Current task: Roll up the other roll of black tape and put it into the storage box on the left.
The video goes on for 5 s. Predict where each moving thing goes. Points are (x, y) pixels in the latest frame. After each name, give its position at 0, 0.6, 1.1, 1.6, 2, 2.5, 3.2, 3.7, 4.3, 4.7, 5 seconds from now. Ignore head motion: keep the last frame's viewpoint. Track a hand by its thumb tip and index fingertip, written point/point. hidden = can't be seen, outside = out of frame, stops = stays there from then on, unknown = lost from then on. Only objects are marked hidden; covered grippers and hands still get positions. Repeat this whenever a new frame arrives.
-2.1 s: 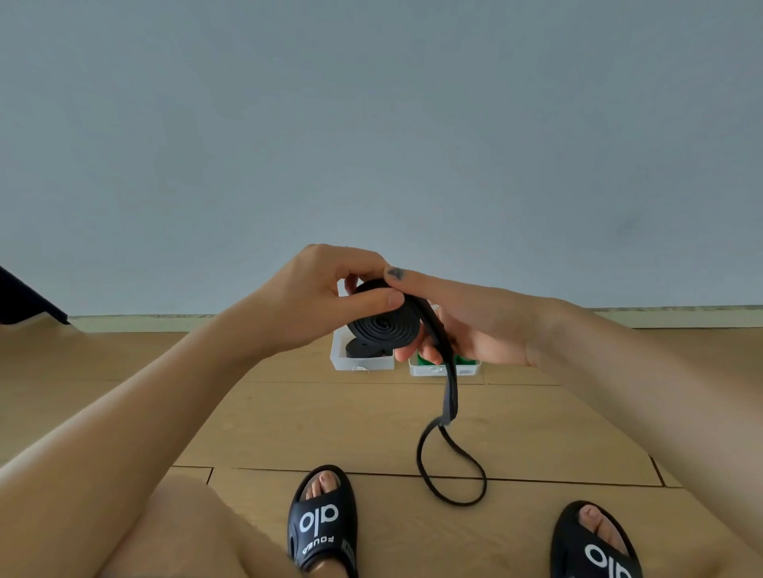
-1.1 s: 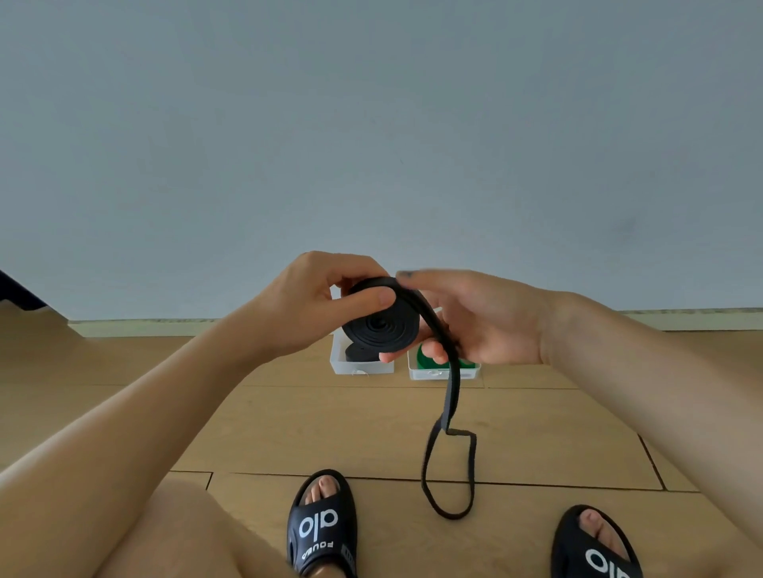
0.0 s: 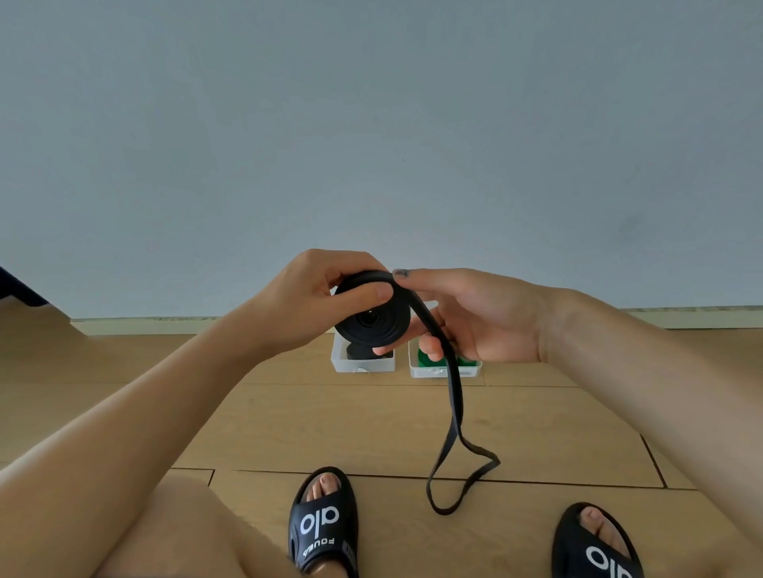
large black tape roll: (372, 311) (373, 309) (373, 314) (376, 316) (377, 318) (376, 326) (371, 329) (377, 331) (366, 332) (366, 329) (370, 323)
left hand: (381, 288)/(390, 298) (390, 289)/(389, 302) (379, 293)/(387, 298) (382, 292)/(389, 292) (381, 296)/(389, 299) (384, 309)/(386, 308) (385, 304)/(394, 311) (390, 309)/(394, 308) (388, 305)/(388, 309) (388, 303)/(389, 298) (387, 294)/(391, 301)
right hand: (389, 281)/(372, 306) (384, 278)/(365, 306) (390, 284)/(375, 314) (384, 276)/(372, 317) (387, 283)/(377, 318) (382, 293)/(377, 331) (388, 284)/(387, 325) (387, 287)/(387, 332) (381, 286)/(369, 324) (379, 286)/(370, 324) (386, 288)/(372, 331)

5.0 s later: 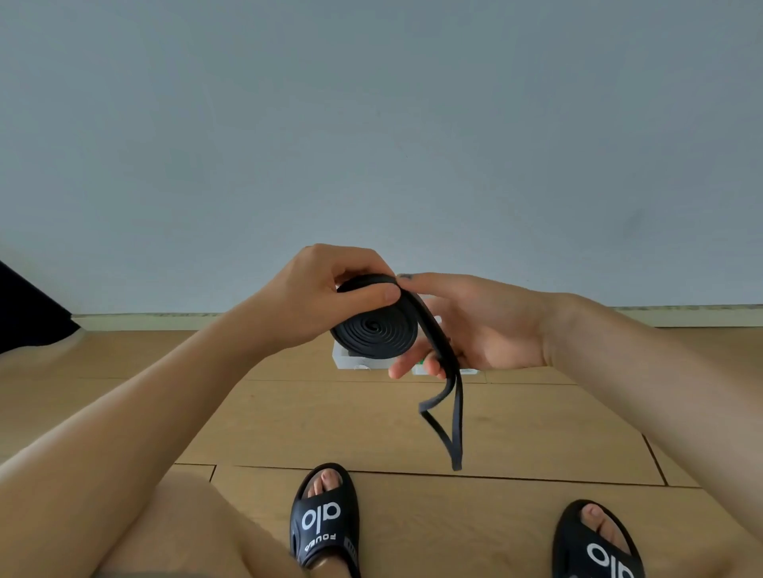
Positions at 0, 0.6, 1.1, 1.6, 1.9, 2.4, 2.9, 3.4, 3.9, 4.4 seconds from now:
large black tape roll: (374, 319) (370, 317) (371, 333) (374, 334) (374, 327) (355, 323) (360, 308) (361, 299) (354, 299) (361, 320)
left hand: (392, 290)/(395, 297) (386, 290)/(390, 292) (390, 311)/(390, 313) (394, 309)/(383, 317) (388, 296)/(389, 303) (363, 284)/(367, 297) (358, 262)/(370, 272) (354, 254)/(369, 262) (353, 250)/(368, 261) (376, 285)/(379, 297)
right hand: (391, 284)/(376, 328) (387, 283)/(378, 311) (387, 301)/(385, 333) (384, 289)/(382, 337) (389, 282)/(376, 314) (407, 303)/(419, 311) (412, 293)/(424, 303) (397, 265)/(395, 299) (386, 272)/(359, 313) (389, 281)/(387, 327)

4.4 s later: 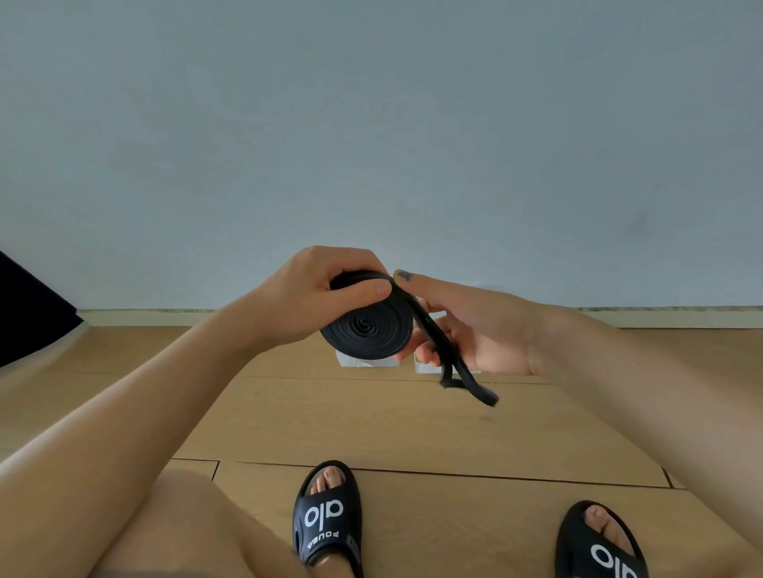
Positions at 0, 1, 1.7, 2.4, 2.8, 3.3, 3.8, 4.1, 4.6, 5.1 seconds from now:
large black tape roll: (367, 318) (368, 330) (366, 294) (375, 323) (380, 329) (373, 337) (356, 309) (327, 289) (321, 303) (349, 307)
left hand: (383, 283)/(386, 295) (397, 289)/(398, 302) (368, 238)/(380, 257) (389, 289)/(390, 289) (389, 284)/(395, 296) (394, 298)/(394, 310) (362, 255)/(367, 279) (320, 245)/(331, 266) (318, 255)/(327, 276) (362, 263)/(365, 277)
right hand: (396, 279)/(393, 325) (393, 283)/(395, 330) (406, 254)/(385, 298) (401, 280)/(379, 326) (401, 281)/(383, 337) (400, 288)/(388, 325) (422, 296)/(431, 309) (433, 280)/(433, 291) (450, 282)/(457, 291) (441, 318)/(425, 285)

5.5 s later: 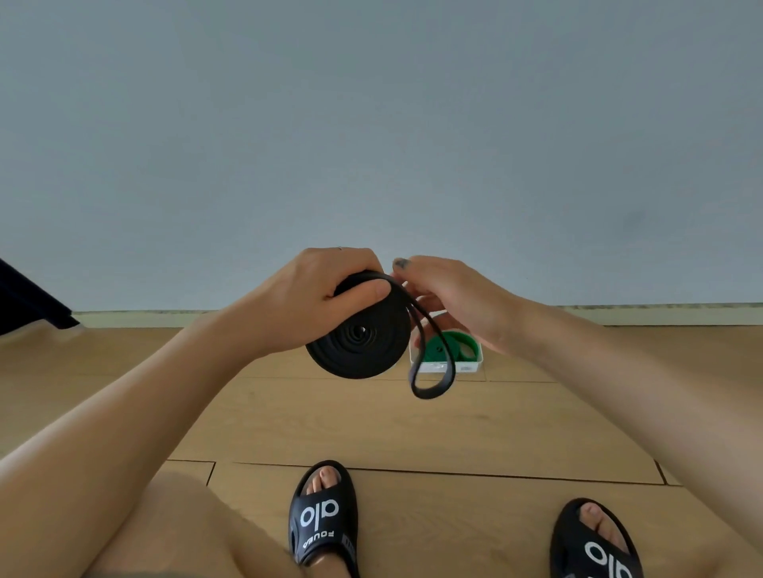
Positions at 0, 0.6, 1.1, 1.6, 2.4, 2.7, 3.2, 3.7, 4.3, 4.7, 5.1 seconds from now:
large black tape roll: (360, 328) (348, 302) (336, 267) (309, 264) (367, 328) (361, 334) (362, 331) stops
left hand: (383, 281)/(380, 293) (352, 244)/(360, 267) (321, 214)/(337, 233) (295, 222)/(309, 245) (351, 317)/(347, 318) (356, 337)/(344, 329) (360, 340)/(346, 333) (364, 344)/(356, 335) (365, 346)/(356, 337) (355, 346)/(354, 340) (344, 344)/(361, 340)
right hand: (393, 264)/(388, 301) (401, 265)/(411, 288) (390, 251)/(378, 264) (348, 249)/(342, 254) (378, 329)/(386, 329) (374, 330)/(382, 331) (379, 333)/(381, 331) (383, 341)/(382, 334) (381, 339)/(389, 328) stops

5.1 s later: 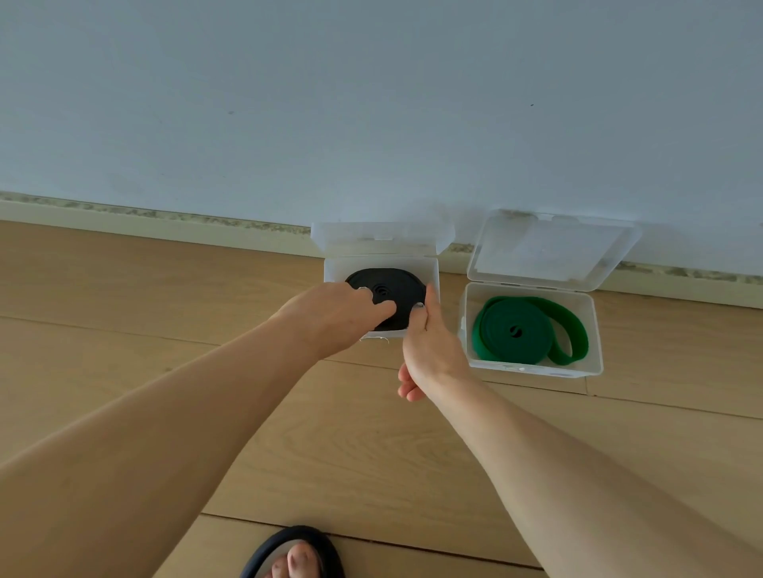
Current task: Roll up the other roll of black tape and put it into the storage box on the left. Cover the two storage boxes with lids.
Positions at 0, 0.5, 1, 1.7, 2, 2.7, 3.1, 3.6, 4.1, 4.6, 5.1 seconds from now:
clear lidded box for black tape: (381, 287) (381, 287) (381, 287) (385, 282) (387, 285) (391, 289) (392, 305) (382, 306) stops
left hand: (341, 309)/(374, 301) (365, 308)/(371, 304) (375, 309)/(371, 307) (364, 294)/(351, 273) (369, 311)/(356, 253) (380, 324)/(368, 265) (364, 349)/(357, 286) (371, 286)/(369, 263) (368, 289)/(370, 267) (366, 284)/(360, 271) (368, 344)/(356, 274)
right hand: (420, 309)/(429, 283) (422, 309)/(425, 292) (430, 306)/(426, 296) (423, 308)/(430, 270) (425, 320)/(446, 282) (405, 323)/(401, 245) (401, 342)/(383, 260) (402, 293)/(387, 268) (393, 296)/(390, 267) (396, 288)/(409, 254) (397, 294)/(406, 270)

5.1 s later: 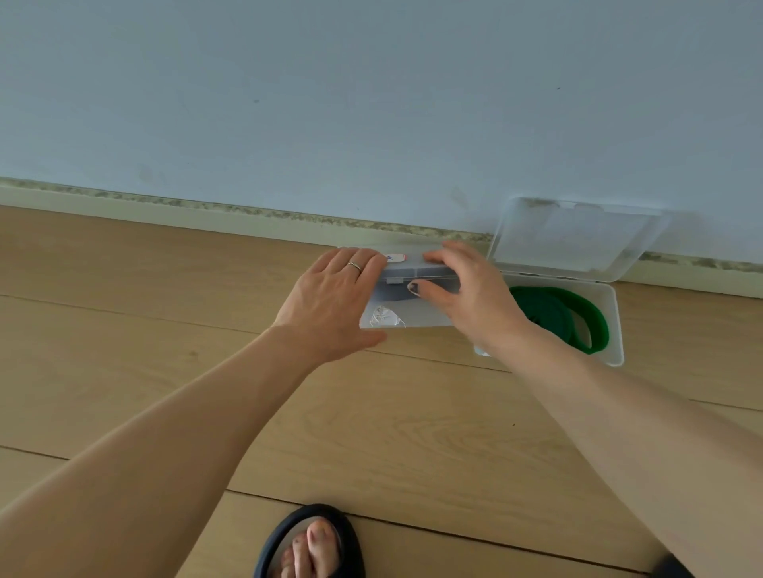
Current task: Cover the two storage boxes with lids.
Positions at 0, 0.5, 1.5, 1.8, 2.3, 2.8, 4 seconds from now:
clear lidded box for black tape: (402, 291) (394, 291) (392, 292) (389, 288) (401, 276) (391, 266) (396, 269)
clear lidded box for green tape: (561, 310) (561, 310) (561, 310) (561, 310) (561, 310) (628, 307) (638, 296)
left hand: (386, 332)/(374, 263) (376, 330)/(366, 270) (391, 271)/(371, 270) (398, 295)/(383, 269) (381, 294)/(386, 263) (481, 301)/(456, 224) (506, 315)/(515, 264)
right hand: (415, 283)/(424, 259) (387, 310)/(386, 261) (409, 306)/(406, 263) (407, 317)/(406, 265) (450, 325)/(434, 307) (560, 233)/(572, 201) (539, 323)/(536, 260)

